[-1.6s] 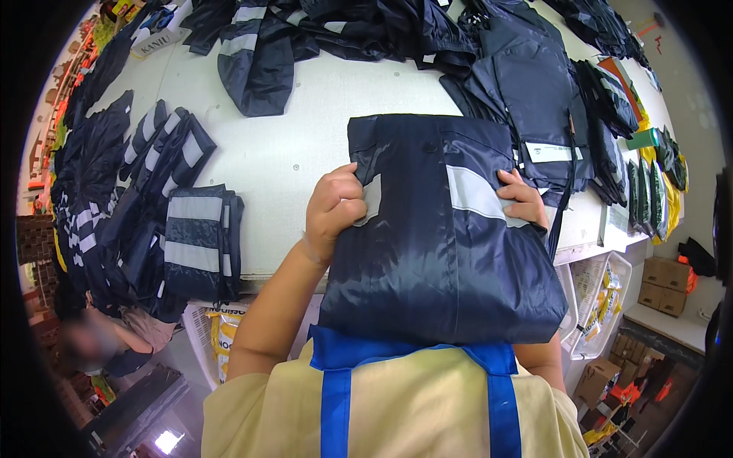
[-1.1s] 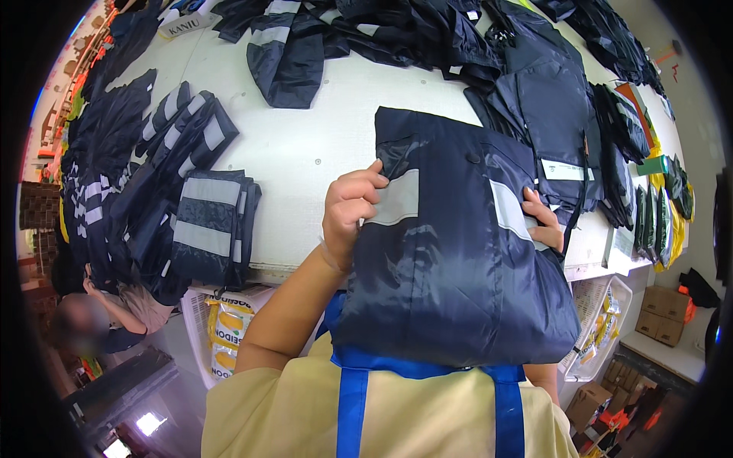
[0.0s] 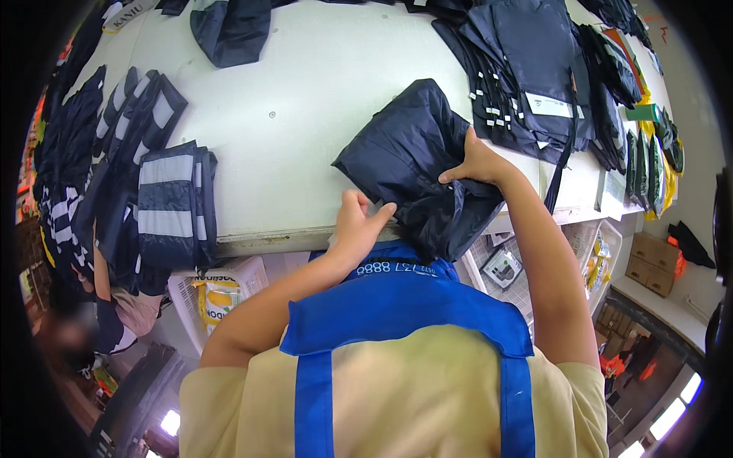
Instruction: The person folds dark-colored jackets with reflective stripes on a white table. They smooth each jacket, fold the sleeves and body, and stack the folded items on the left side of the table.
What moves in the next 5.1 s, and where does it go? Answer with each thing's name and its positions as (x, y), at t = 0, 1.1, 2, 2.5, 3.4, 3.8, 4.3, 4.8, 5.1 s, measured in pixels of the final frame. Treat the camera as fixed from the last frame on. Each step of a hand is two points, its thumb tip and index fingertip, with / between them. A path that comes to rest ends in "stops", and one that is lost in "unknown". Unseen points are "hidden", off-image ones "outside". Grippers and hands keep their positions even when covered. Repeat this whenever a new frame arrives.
navy jacket with reflective stripes: (419, 169) (423, 169) (417, 168) (408, 175) (425, 158) (445, 212) (489, 198) (552, 180) (520, 176)
navy storage pouch with white label: (536, 57) (536, 57) (536, 57) (536, 57) (536, 57) (536, 57) (547, 51) (409, 72) (375, 122)
navy storage pouch with white label: hidden hidden hidden hidden hidden hidden hidden (511, 74) (473, 77)
small thread snips: (573, 80) (573, 80) (573, 80) (573, 80) (573, 80) (573, 80) (573, 80) (482, 95) (447, 122)
left hand: (401, 206)/(383, 198) (469, 262)/(478, 254) (465, 269)/(477, 246) (398, 206)/(404, 198) (337, 174)/(343, 170) (452, 158)/(460, 152) (513, 80)/(505, 79) (339, 105)/(330, 111) (348, 193)/(311, 173)
right hand: (442, 183)/(472, 129) (460, 134)/(466, 126) (440, 162)/(459, 135) (427, 158)/(451, 123) (447, 214)/(463, 181) (477, 255)/(481, 217) (504, 252)/(518, 226) (546, 201)/(558, 199) (518, 205)/(535, 190)

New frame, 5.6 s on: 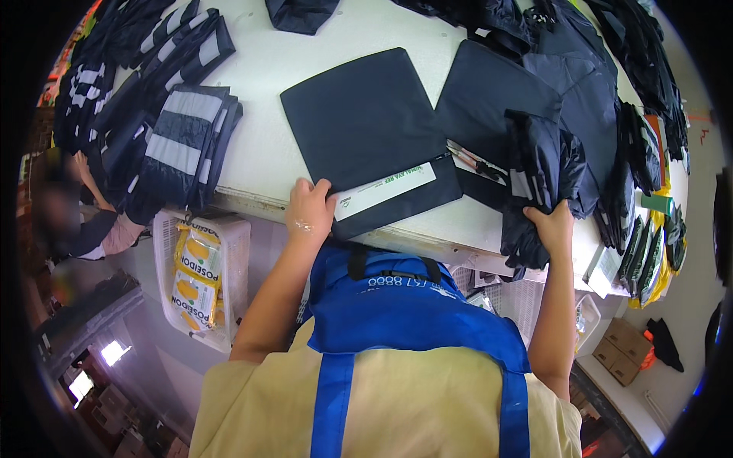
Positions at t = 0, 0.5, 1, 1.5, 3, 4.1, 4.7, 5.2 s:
navy jacket with reflective stripes: (538, 183) (398, 219) (438, 198) (428, 181) (411, 199) (416, 208) (319, 180) (320, 173)
navy storage pouch with white label: (369, 137) (363, 118) (330, 97) (421, 52) (381, 115) (389, 132) (374, 145) (386, 178)
long black fabric strap: (556, 237) (556, 237) (556, 237) (556, 237) (556, 237) (556, 237) (535, 219) (506, 263)
left hand: (329, 200)/(322, 188) (333, 172)/(355, 146) (390, 208)/(415, 184) (366, 160)/(365, 122) (389, 187)/(359, 151) (388, 228)/(399, 187) (326, 199)/(319, 179) (314, 199)/(318, 174)
right hand: (528, 211)/(553, 205) (438, 250)/(439, 223) (427, 198)/(455, 171) (424, 153)/(449, 129) (396, 132)/(390, 99) (430, 195)/(460, 177) (497, 189)/(508, 172) (457, 213)/(475, 203)

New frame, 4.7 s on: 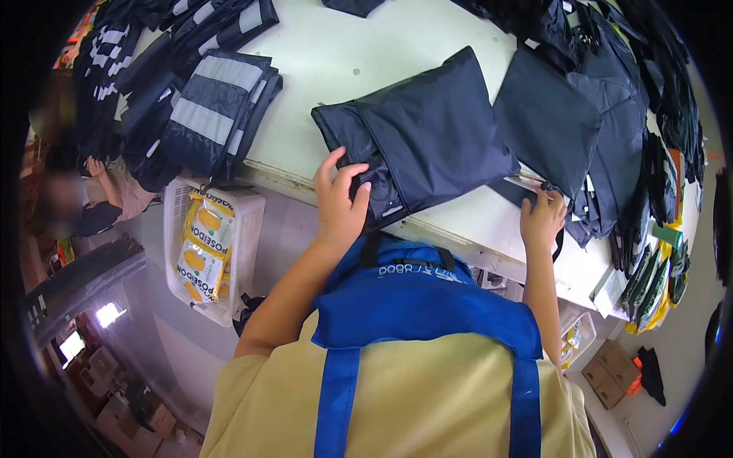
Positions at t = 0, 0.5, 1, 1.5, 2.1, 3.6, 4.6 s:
navy jacket with reflective stripes: (361, 166) (360, 158) (387, 155) (392, 145) (398, 173) (383, 179) (379, 165)
navy storage pouch with white label: (426, 140) (432, 174) (431, 187) (434, 181) (436, 186) (438, 170) (431, 155)
long black fabric strap: (559, 235) (535, 273) (553, 226) stops
left hand: (365, 186)/(362, 165) (351, 184)/(356, 158) (389, 149)/(380, 157) (394, 174)/(378, 146) (386, 188)/(387, 186) (364, 130)/(357, 127) (363, 161)/(358, 154)
right hand: (528, 200)/(540, 184) (491, 218)/(507, 210) (395, 120)/(406, 108) (400, 129)/(400, 101) (401, 155)/(393, 113) (387, 123)/(402, 112) (382, 185)/(367, 162)

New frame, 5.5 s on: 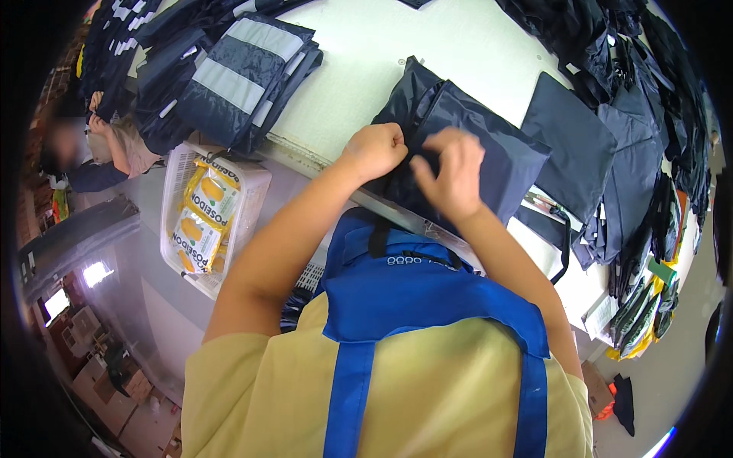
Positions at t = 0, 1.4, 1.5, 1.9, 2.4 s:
navy storage pouch with white label: (464, 155) (449, 157) (451, 155) (448, 160) (455, 169)
left hand: (401, 148)/(396, 147) (457, 154)/(451, 107) (456, 141)/(446, 94) (447, 160)/(441, 112) (404, 119)/(405, 122)
right hand: (419, 162)/(426, 139) (464, 118)/(484, 90) (463, 145)/(483, 112) (452, 158)/(474, 127) (453, 182)/(487, 162)

